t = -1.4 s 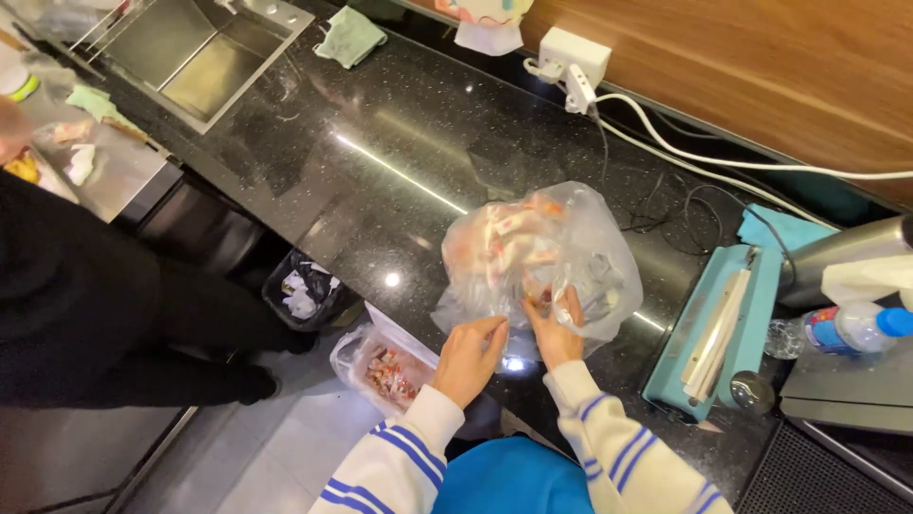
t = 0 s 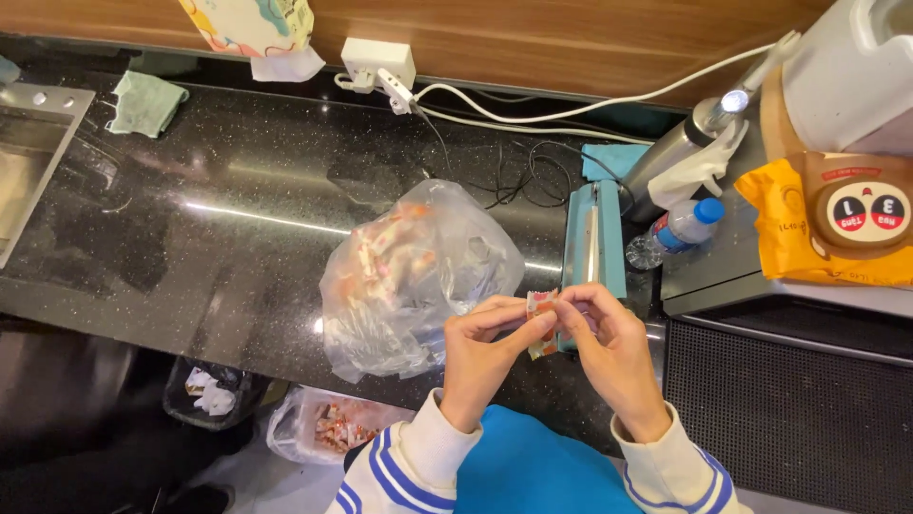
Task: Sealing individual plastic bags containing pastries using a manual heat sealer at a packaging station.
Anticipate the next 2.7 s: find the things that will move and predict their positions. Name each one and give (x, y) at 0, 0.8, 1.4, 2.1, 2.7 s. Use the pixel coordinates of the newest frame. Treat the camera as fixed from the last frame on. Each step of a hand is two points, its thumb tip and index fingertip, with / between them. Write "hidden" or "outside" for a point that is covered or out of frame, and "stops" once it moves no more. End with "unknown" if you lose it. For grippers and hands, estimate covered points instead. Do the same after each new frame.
small pastry in orange and white wrapper: (541, 323) (553, 341) (520, 325) (535, 309) (564, 310)
left hand: (558, 322)/(545, 299) (562, 331)/(556, 316) (519, 302)/(514, 320) (522, 287)/(526, 303) (554, 297)/(551, 290)
right hand: (559, 304)/(552, 303) (558, 315)/(553, 314) (527, 353)/(522, 356) (558, 332)/(549, 334) (592, 320)/(590, 335)

